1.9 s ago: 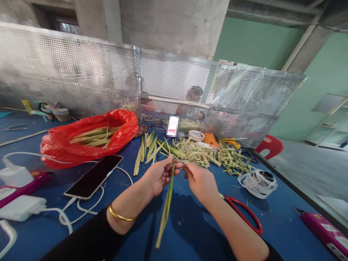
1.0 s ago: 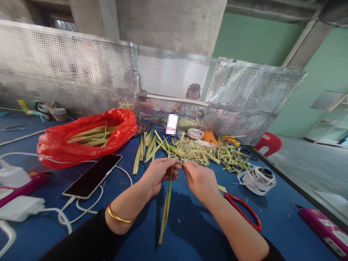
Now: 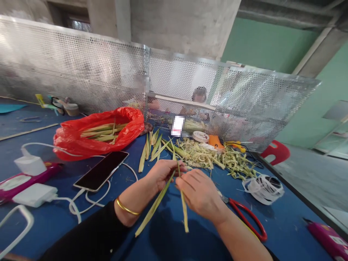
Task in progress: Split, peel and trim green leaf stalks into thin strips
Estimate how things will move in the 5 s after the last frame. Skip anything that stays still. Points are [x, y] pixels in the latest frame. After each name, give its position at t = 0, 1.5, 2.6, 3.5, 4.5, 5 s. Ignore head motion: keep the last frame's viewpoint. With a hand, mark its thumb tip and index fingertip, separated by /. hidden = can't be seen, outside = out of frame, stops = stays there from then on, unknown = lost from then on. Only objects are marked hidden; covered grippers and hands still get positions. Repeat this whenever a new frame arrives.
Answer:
long green split leaf strip: [175, 174] [190, 165] [195, 164] [183, 177] [192, 160] [185, 167]
left hand: [183, 163]/[185, 166] [190, 162]/[194, 164] [192, 165]/[193, 159] [186, 160]/[184, 156] [193, 165]/[194, 157] [185, 158]/[183, 153]
right hand: [181, 182]/[177, 181] [197, 164]/[195, 165] [196, 162]/[194, 162] [188, 175]/[180, 169] [196, 163]/[192, 165] [198, 167]/[192, 164]

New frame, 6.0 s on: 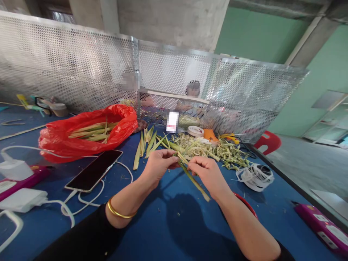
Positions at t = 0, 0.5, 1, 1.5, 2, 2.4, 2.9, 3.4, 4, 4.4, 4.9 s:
long green split leaf strip: [183, 164] [183, 165] [185, 169] [192, 182] [194, 182] [197, 190] [186, 171] [187, 169] [177, 162] [175, 167] [174, 166]
left hand: [180, 158]/[179, 155] [181, 160]/[180, 155] [185, 165]/[185, 161] [191, 182]/[195, 181] [198, 185]/[198, 189] [201, 195]/[195, 200] [190, 164]/[188, 168] [189, 162]/[185, 168] [187, 162]/[184, 163] [184, 158]/[179, 163] [181, 153]/[182, 155]
right hand: [190, 165]/[191, 173] [191, 166]/[191, 173] [185, 163]/[188, 163] [195, 155]/[199, 165] [213, 145]/[211, 151] [211, 148]/[208, 150] [195, 152]/[195, 164] [197, 151]/[193, 155] [172, 170]/[172, 180] [171, 174]/[168, 186] [171, 173]/[167, 186]

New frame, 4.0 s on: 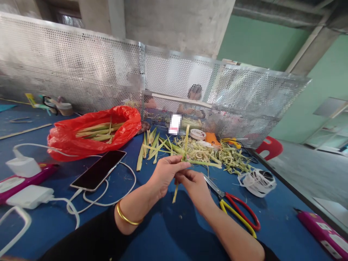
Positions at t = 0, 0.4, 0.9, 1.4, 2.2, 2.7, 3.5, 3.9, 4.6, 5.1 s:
long green split leaf strip: [181, 164] [179, 169] [179, 168] [178, 169] [187, 160] [189, 165] [191, 171] [196, 178] [197, 174] [194, 174]
left hand: [192, 164]/[188, 165] [188, 160]/[183, 165] [185, 155]/[186, 158] [184, 156]/[185, 154] [190, 159]/[191, 162] [195, 167]/[189, 174] [194, 164]/[194, 173] [200, 177]/[190, 190] [200, 172]/[195, 182] [197, 175]/[193, 184]
right hand: [176, 172]/[176, 182] [175, 176]/[172, 187] [175, 175]/[171, 188] [174, 178]/[172, 191] [202, 157]/[201, 159] [205, 156]/[205, 161] [201, 158]/[201, 168] [196, 161]/[197, 169] [200, 159]/[200, 166] [201, 159]/[203, 153]

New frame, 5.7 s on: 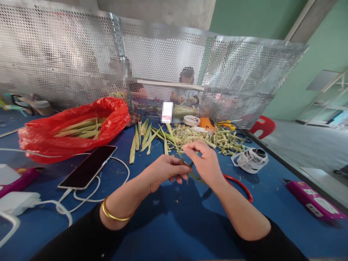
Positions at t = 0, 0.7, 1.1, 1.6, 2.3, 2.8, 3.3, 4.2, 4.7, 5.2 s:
long green split leaf strip: [188, 165] [179, 154] [183, 157] [183, 153] [184, 153] [178, 157] [176, 156] [179, 152] [178, 150] [185, 159]
left hand: [191, 168]/[189, 175] [180, 150]/[179, 158] [186, 156]/[183, 165] [183, 151]/[183, 159] [185, 151]/[184, 157] [182, 152]/[181, 147] [177, 151]/[177, 146] [180, 151]/[181, 154] [175, 144]/[179, 150] [192, 161]/[191, 168]
right hand: [187, 149]/[185, 153] [183, 154]/[188, 165] [184, 151]/[189, 160] [187, 149]/[190, 157] [197, 144]/[197, 151] [178, 162]/[180, 171] [178, 162]/[181, 171] [190, 155]/[186, 160] [189, 156]/[184, 158] [184, 153]/[184, 159]

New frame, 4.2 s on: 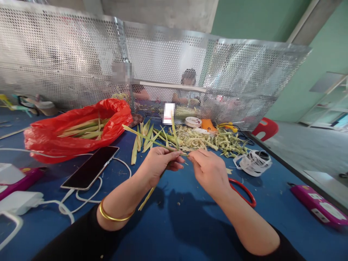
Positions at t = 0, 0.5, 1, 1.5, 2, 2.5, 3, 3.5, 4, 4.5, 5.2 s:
long green split leaf strip: [182, 153] [180, 152] [187, 161] [187, 163] [181, 160] [194, 153] [186, 147] [185, 151] [192, 176] [174, 155] [177, 159]
left hand: [183, 153]/[184, 155] [178, 146]/[181, 152] [194, 163]/[193, 170] [191, 162]/[192, 169] [184, 151]/[190, 160] [184, 155]/[182, 161] [186, 144]/[188, 152] [186, 144]/[188, 147] [203, 171]/[197, 178] [178, 145]/[179, 148] [184, 149]/[186, 152]
right hand: [192, 157]/[189, 161] [191, 157]/[187, 159] [187, 155]/[186, 160] [189, 151]/[188, 158] [185, 155]/[182, 154] [198, 148]/[197, 149] [195, 148]/[193, 145] [191, 150]/[191, 154] [188, 149]/[191, 156] [178, 172]/[175, 172] [180, 169]/[173, 168]

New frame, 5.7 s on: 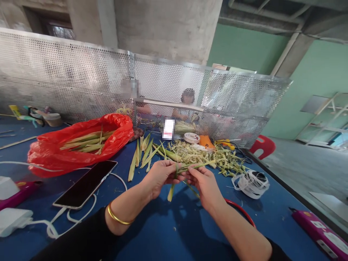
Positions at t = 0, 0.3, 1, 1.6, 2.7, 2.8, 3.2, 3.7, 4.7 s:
long green split leaf strip: [181, 171] [186, 170] [179, 172] [187, 171] [185, 173] [186, 173] [188, 175] [186, 170] [186, 169]
left hand: [183, 165]/[183, 170] [185, 173]/[189, 168] [180, 166]/[180, 169] [190, 178]/[192, 176] [185, 170]/[182, 169] [186, 171]/[183, 170] [188, 174]/[184, 173] [184, 169]/[180, 168] [185, 172]/[186, 173]
right hand: [187, 167]/[188, 168] [191, 164]/[191, 167] [182, 180]/[173, 178] [190, 167]/[194, 175] [198, 167]/[193, 168] [204, 163]/[197, 163] [209, 158]/[200, 160] [195, 172]/[196, 180] [190, 171]/[192, 172]

